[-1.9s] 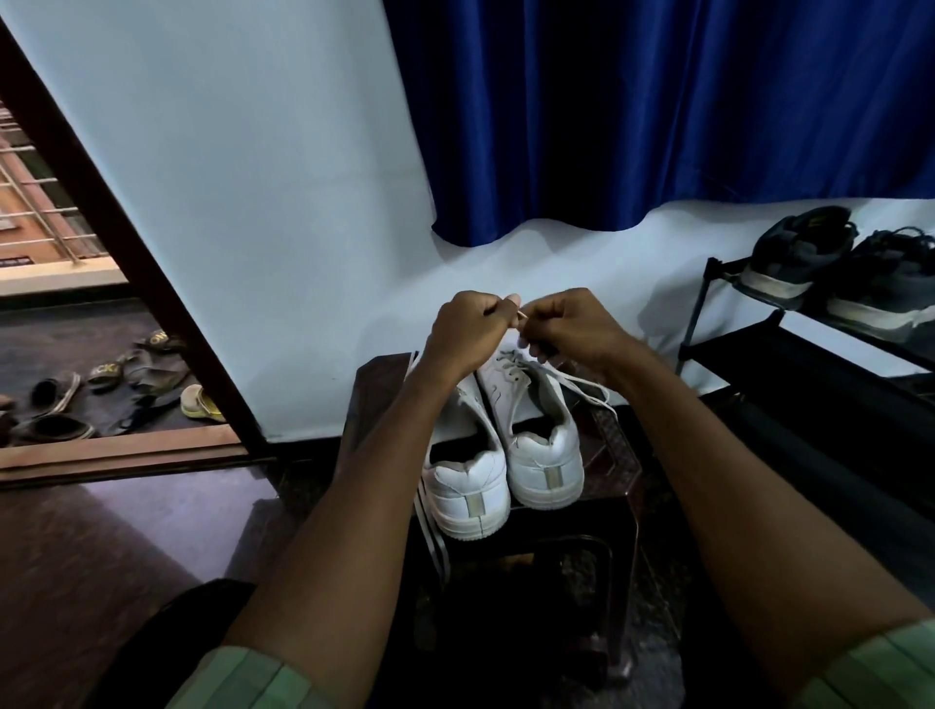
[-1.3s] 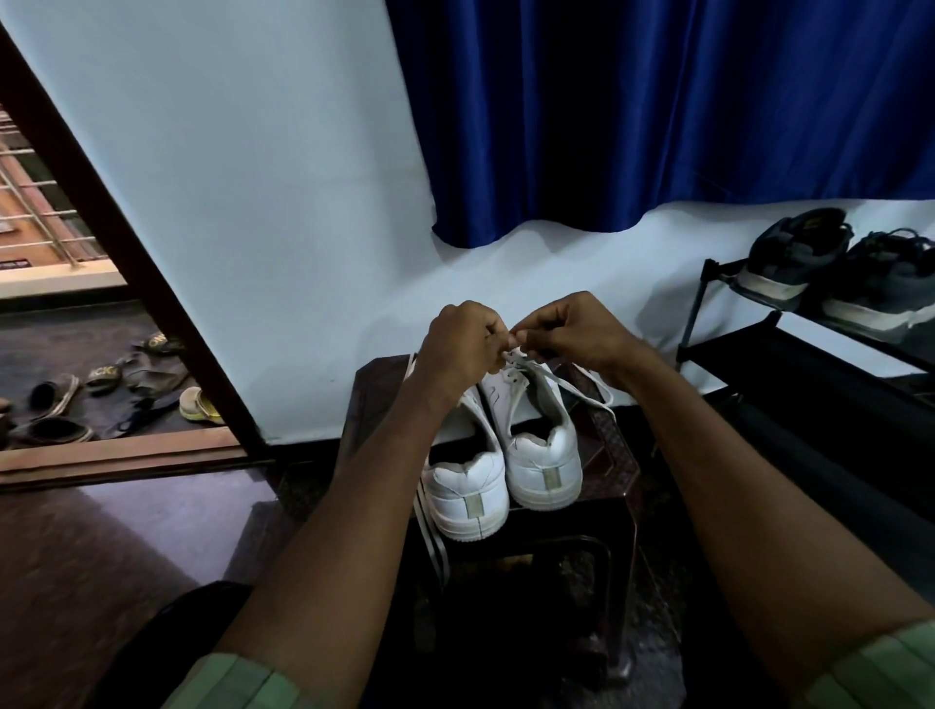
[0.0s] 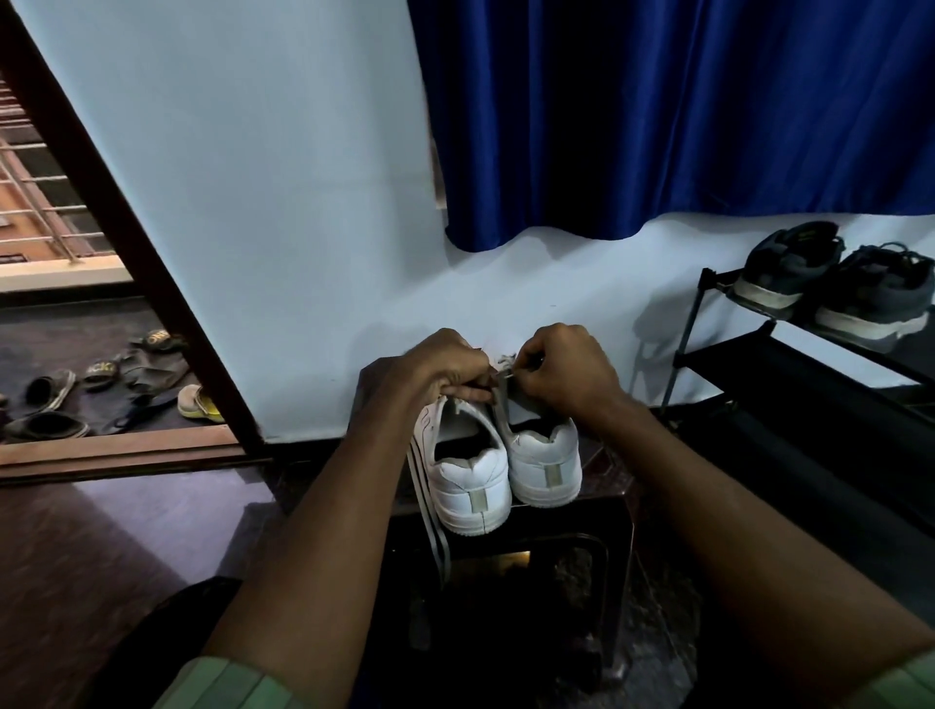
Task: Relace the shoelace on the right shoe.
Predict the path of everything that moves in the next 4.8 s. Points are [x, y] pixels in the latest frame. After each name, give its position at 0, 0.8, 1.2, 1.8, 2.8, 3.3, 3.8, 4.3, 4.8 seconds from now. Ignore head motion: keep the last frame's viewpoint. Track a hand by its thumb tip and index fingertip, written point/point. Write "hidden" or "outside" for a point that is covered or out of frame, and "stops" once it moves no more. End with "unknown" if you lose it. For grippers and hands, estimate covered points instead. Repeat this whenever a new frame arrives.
white shoelace of the right-foot sneaker: [504, 367] [540, 362] [537, 355] [529, 359] [542, 356] [521, 342] [514, 353] [515, 354] [526, 364]
left hand: [477, 383]/[485, 385] [466, 362]/[475, 372] [479, 318]/[469, 350] [507, 318]/[483, 335] [470, 336]/[479, 334] [496, 276]/[512, 301] [502, 291]/[503, 325] [502, 308]/[501, 339] [527, 345]/[493, 365]
right hand: [527, 378]/[517, 379] [552, 356]/[539, 343] [571, 264]/[564, 311] [519, 317]/[538, 345] [533, 320]/[518, 323] [551, 303]/[541, 310] [534, 321]/[537, 326] [537, 331]/[534, 327] [524, 345]/[523, 345]

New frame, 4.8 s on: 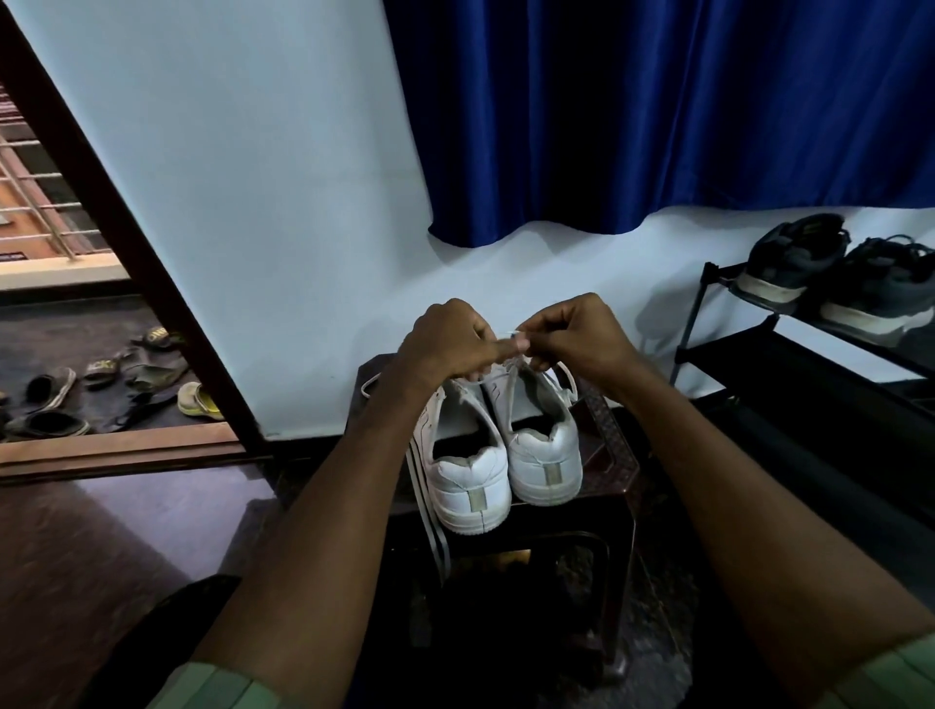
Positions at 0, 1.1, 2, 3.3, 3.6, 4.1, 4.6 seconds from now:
white shoelace of the right-foot sneaker: [526, 361] [502, 363] [526, 334] [482, 382] [475, 389] [484, 394] [506, 356]
left hand: [526, 342]/[492, 362] [475, 392]/[496, 391] [509, 346]/[476, 349] [475, 337]/[470, 354] [468, 386]/[471, 393] [499, 374]/[500, 385] [484, 298]/[488, 323]
right hand: [523, 341]/[523, 342] [519, 380]/[514, 386] [536, 275]/[536, 312] [521, 374]/[508, 366] [527, 375]/[510, 365] [520, 363]/[500, 353] [496, 312]/[494, 314]

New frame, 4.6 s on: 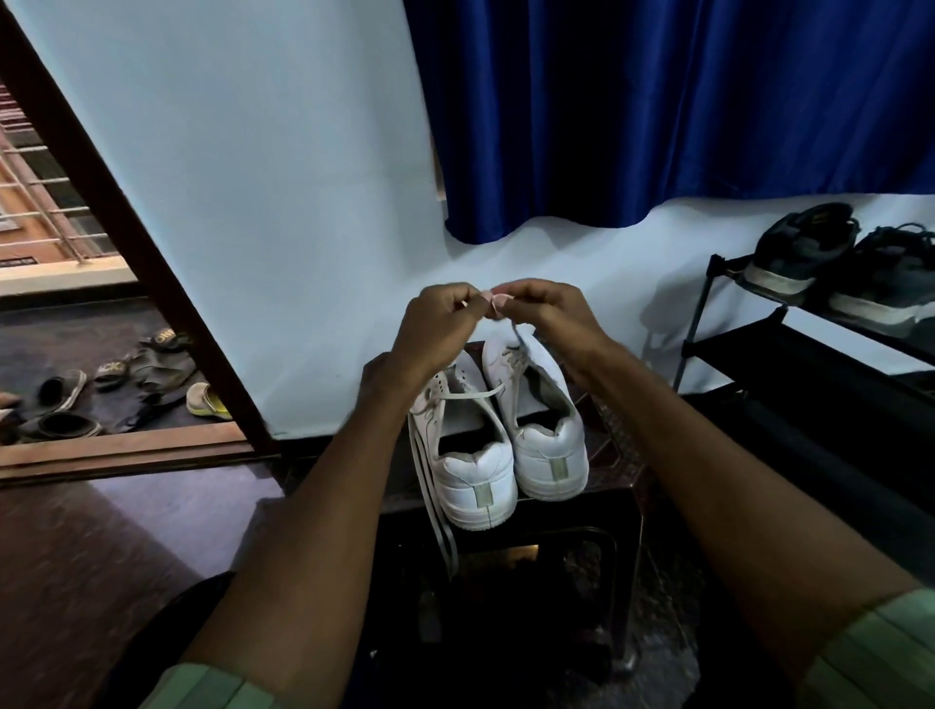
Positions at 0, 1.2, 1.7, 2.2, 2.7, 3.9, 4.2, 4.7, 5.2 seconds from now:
white shoelace of the right-foot sneaker: [510, 351] [522, 359] [533, 361] [551, 355] [529, 362] [547, 357] [526, 364] [552, 363] [530, 363]
left hand: [487, 294]/[492, 319] [516, 330]/[526, 337] [538, 347]/[538, 336] [538, 366]/[548, 358] [540, 348]/[543, 344] [530, 387]/[516, 359] [507, 389]/[510, 370] [503, 344]/[505, 372] [482, 300]/[474, 317]
right hand: [499, 308]/[498, 309] [537, 346]/[561, 327] [561, 368]/[558, 369] [559, 377]/[550, 366] [573, 370]/[556, 366] [588, 284]/[605, 311] [541, 344]/[565, 370] [539, 317]/[561, 338] [546, 281]/[577, 311]

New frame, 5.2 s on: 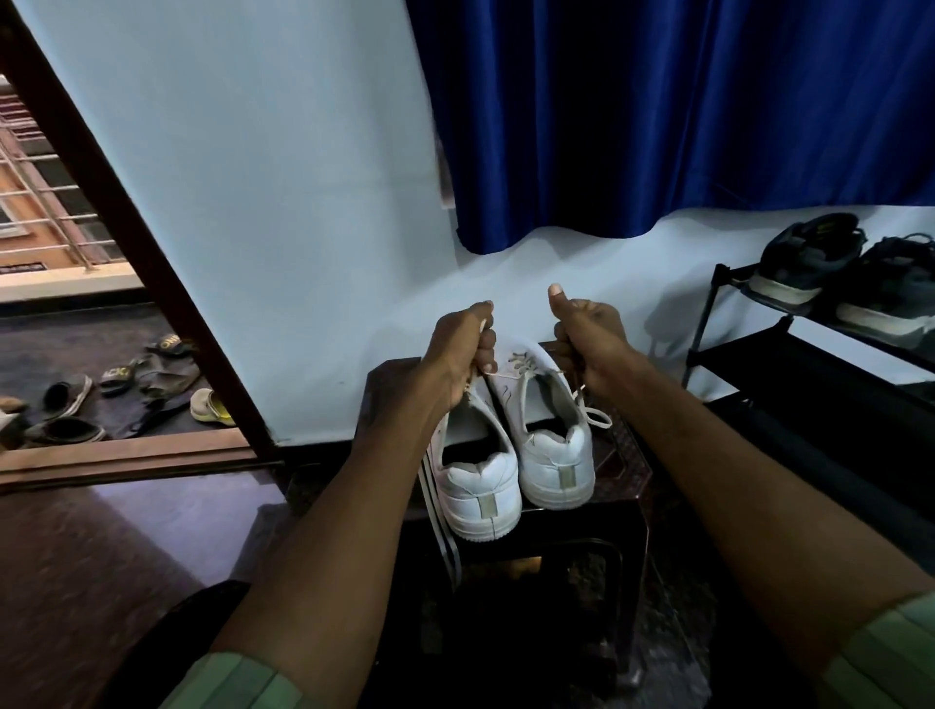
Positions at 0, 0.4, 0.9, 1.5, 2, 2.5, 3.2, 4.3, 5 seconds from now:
white shoelace of the right-foot sneaker: [535, 373] [531, 362] [536, 359] [557, 374] [542, 363] [548, 346] [483, 348] [529, 352] [514, 354]
left hand: [487, 310]/[479, 327] [483, 293]/[466, 312] [494, 285]/[477, 325] [530, 349]/[475, 349] [519, 340]/[510, 334] [441, 300]/[434, 270] [452, 268]/[480, 280] [521, 300]/[520, 311] [495, 292]/[495, 283]
right hand: [551, 290]/[583, 320] [563, 272]/[596, 300] [561, 275]/[588, 307] [555, 343]/[582, 382] [550, 332]/[536, 342] [563, 261]/[552, 288] [511, 373]/[502, 390] [534, 289]/[522, 302] [515, 325]/[500, 346]

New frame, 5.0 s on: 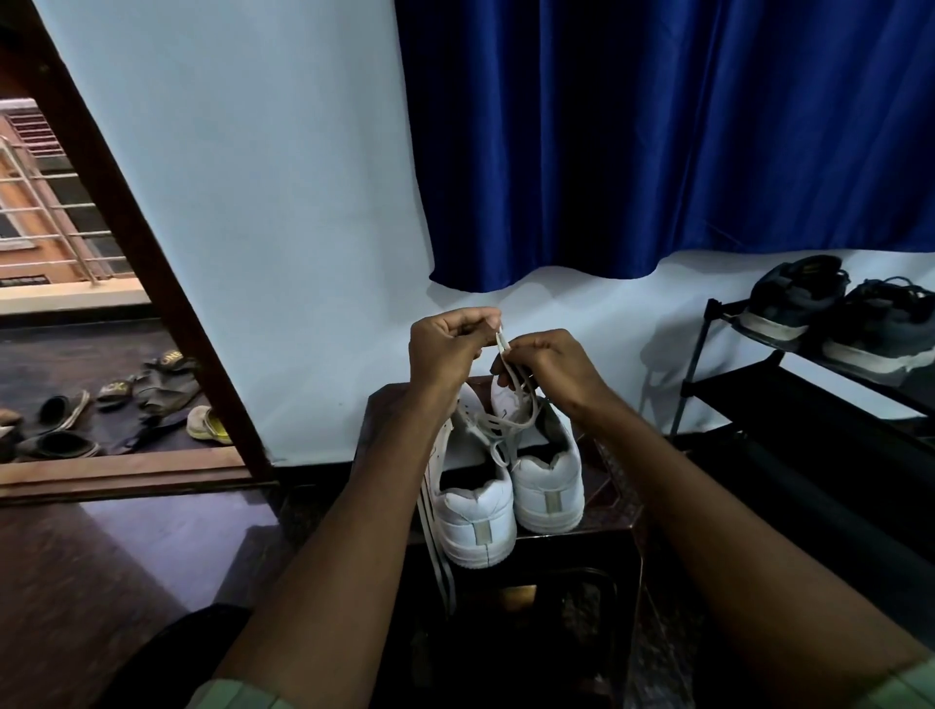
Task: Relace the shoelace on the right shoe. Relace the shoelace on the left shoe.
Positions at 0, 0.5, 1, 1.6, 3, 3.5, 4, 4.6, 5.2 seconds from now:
white sneaker (right foot): [542, 460] [542, 460] [542, 460] [542, 460] [574, 496] [553, 442] [581, 408] [545, 468] [545, 468]
white shoelace of the right-foot sneaker: [511, 383] [519, 380] [524, 385] [523, 344] [545, 89] [541, 185] [538, 182] [535, 366] [539, 425]
left hand: [495, 323]/[495, 314] [498, 320]/[507, 312] [513, 334]/[520, 327] [549, 280]/[558, 278] [540, 53]/[543, 91] [519, 45]/[549, 66] [558, 286]/[552, 286] [526, 346]/[528, 345] [519, 433]/[538, 419]
right hand: [513, 355]/[498, 374] [516, 337]/[500, 354] [522, 339]/[506, 348] [546, 262]/[527, 263] outside [554, 149]/[522, 146] [552, 151]/[536, 131] [538, 373]/[537, 374] [569, 448]/[538, 448]

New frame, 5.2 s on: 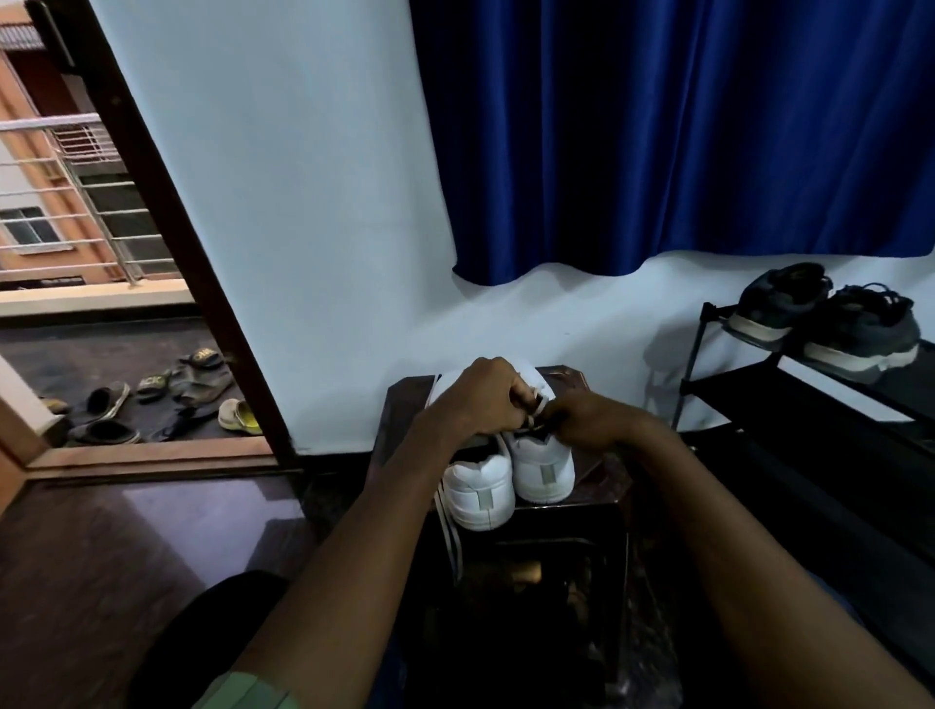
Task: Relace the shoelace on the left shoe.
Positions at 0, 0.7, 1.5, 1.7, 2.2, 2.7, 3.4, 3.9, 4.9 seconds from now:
white sneaker (right foot): [539, 450] [535, 446] [532, 441] [523, 433] stops
white shoelace of the right-foot sneaker: [535, 411] [518, 396] [512, 384] [509, 383] [509, 383] [509, 383] hidden hidden hidden
white shoelace of the left-foot sneaker: [449, 534] [449, 534] [449, 534] [449, 534] [420, 482] [394, 449] [426, 453] [430, 442] [427, 468]
left hand: [518, 417]/[535, 405] [514, 412]/[508, 376] [505, 386]/[516, 371] [416, 387]/[413, 385] [429, 434]/[414, 414] [427, 358]/[431, 373] [471, 348]/[466, 375] [466, 359]/[466, 375] [459, 400]/[458, 400]
right hand: [562, 432]/[535, 432] [538, 404]/[532, 412] [532, 394]/[537, 391] [507, 423]/[527, 423] [484, 382]/[497, 382] [430, 403]/[424, 348] [467, 374]/[460, 341] [502, 364]/[497, 337] [494, 389]/[494, 395]

